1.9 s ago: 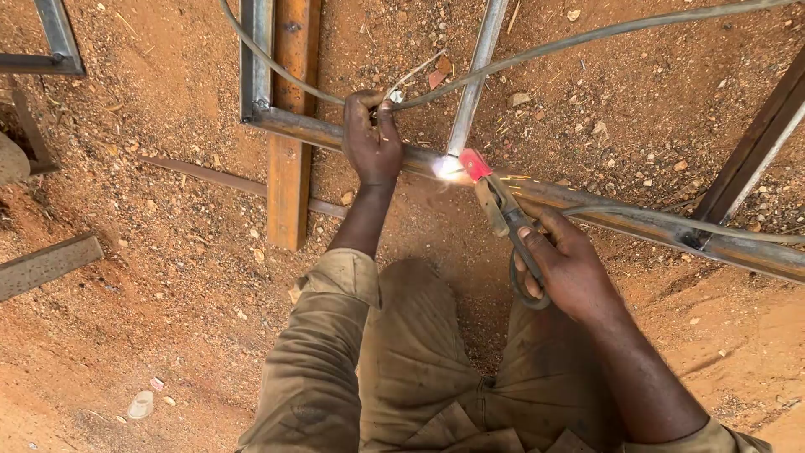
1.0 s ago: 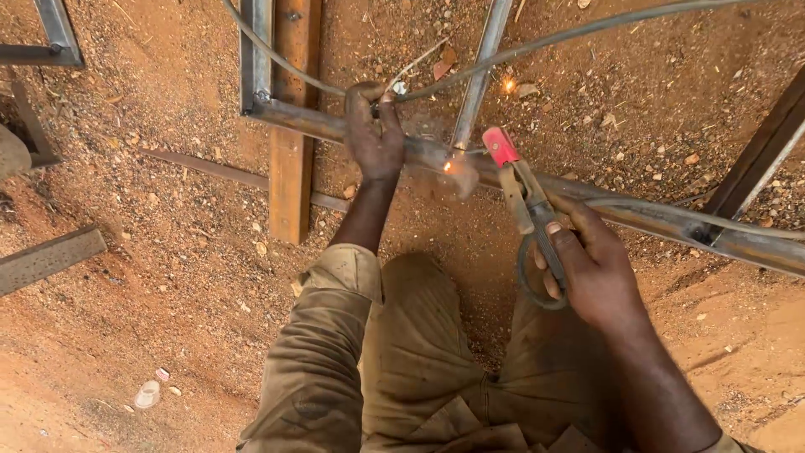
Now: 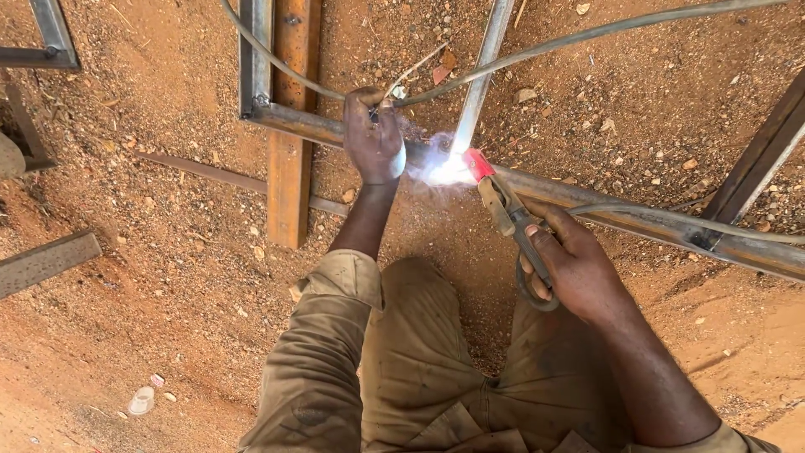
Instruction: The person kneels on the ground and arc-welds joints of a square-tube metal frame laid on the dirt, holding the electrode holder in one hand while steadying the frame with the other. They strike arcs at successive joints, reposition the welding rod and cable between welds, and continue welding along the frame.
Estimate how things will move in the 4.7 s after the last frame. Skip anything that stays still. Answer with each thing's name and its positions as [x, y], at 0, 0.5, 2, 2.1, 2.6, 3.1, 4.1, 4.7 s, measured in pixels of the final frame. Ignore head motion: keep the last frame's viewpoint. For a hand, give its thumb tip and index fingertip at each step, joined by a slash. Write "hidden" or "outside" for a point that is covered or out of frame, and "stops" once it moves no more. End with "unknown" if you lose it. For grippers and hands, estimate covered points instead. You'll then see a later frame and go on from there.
red-tipped electrode holder: [504, 205] [522, 174] [504, 163] [504, 171] [500, 176] [500, 160] [488, 180] [495, 188]
left hand: [385, 97]/[384, 100] [388, 91]/[381, 82] [391, 99]/[386, 97] [394, 98]/[390, 96] [394, 99]/[392, 96] [394, 99]/[390, 97] stops
right hand: [531, 230]/[518, 205] [558, 232]/[567, 166] [545, 196]/[544, 153] [542, 207]/[543, 164] [532, 199]/[542, 167] [548, 183]/[549, 143] [510, 201]/[514, 169] [525, 216]/[531, 180]

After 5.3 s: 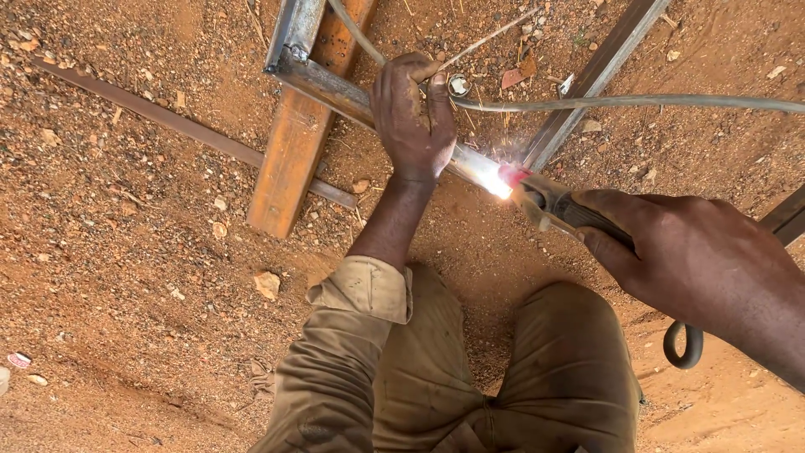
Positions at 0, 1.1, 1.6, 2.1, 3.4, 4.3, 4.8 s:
red-tipped electrode holder: [553, 201] [541, 225] [543, 230] [542, 230] [711, 345] outside [792, 384]
short bent welding rod: [488, 38] [463, 17] [477, 20] [475, 22] [647, 288] hidden hidden
left hand: [437, 74]/[432, 72] [424, 60]/[422, 57] [436, 63]/[431, 57] [435, 61]/[432, 61] [565, 342]/[554, 310] unknown
right hand: [596, 243]/[599, 205] [536, 289]/[563, 244] [535, 292]/[567, 248] [530, 286]/[558, 242] [623, 415]/[649, 371] outside/[706, 445] [717, 423]/[712, 368]

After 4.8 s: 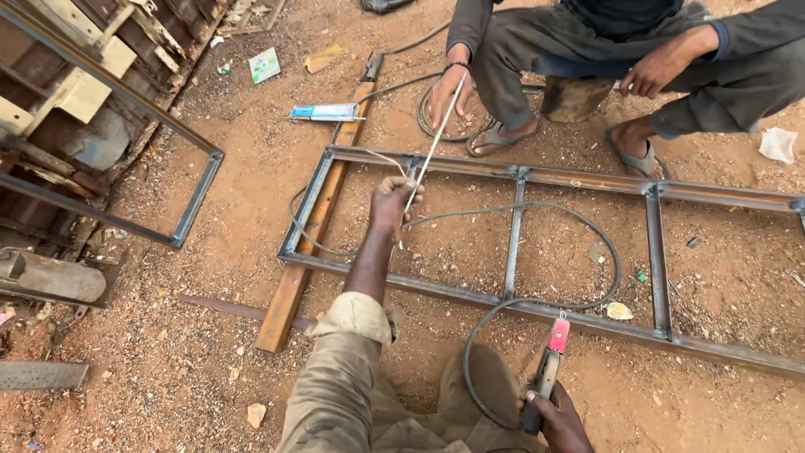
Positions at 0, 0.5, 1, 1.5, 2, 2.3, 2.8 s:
red-tipped electrode holder: [550, 365] [567, 379] [549, 445] outside outside [642, 403] [572, 386]
short bent welding rod: [387, 160] [317, 354] outside outside outside [379, 373] [458, 370]
long straight welding rod: [435, 141] [422, 346] outside outside [421, 452] [546, 330] [510, 335]
left hand: [411, 183]/[410, 183] [340, 382]/[335, 378] outside outside outside [379, 405]/[381, 404] [457, 392]/[456, 394]
right hand: [532, 394]/[532, 380] [568, 436]/[571, 361] outside/[555, 411] outside/[568, 437] outside/[564, 444] [632, 452]/[652, 411] [555, 420]/[586, 383]

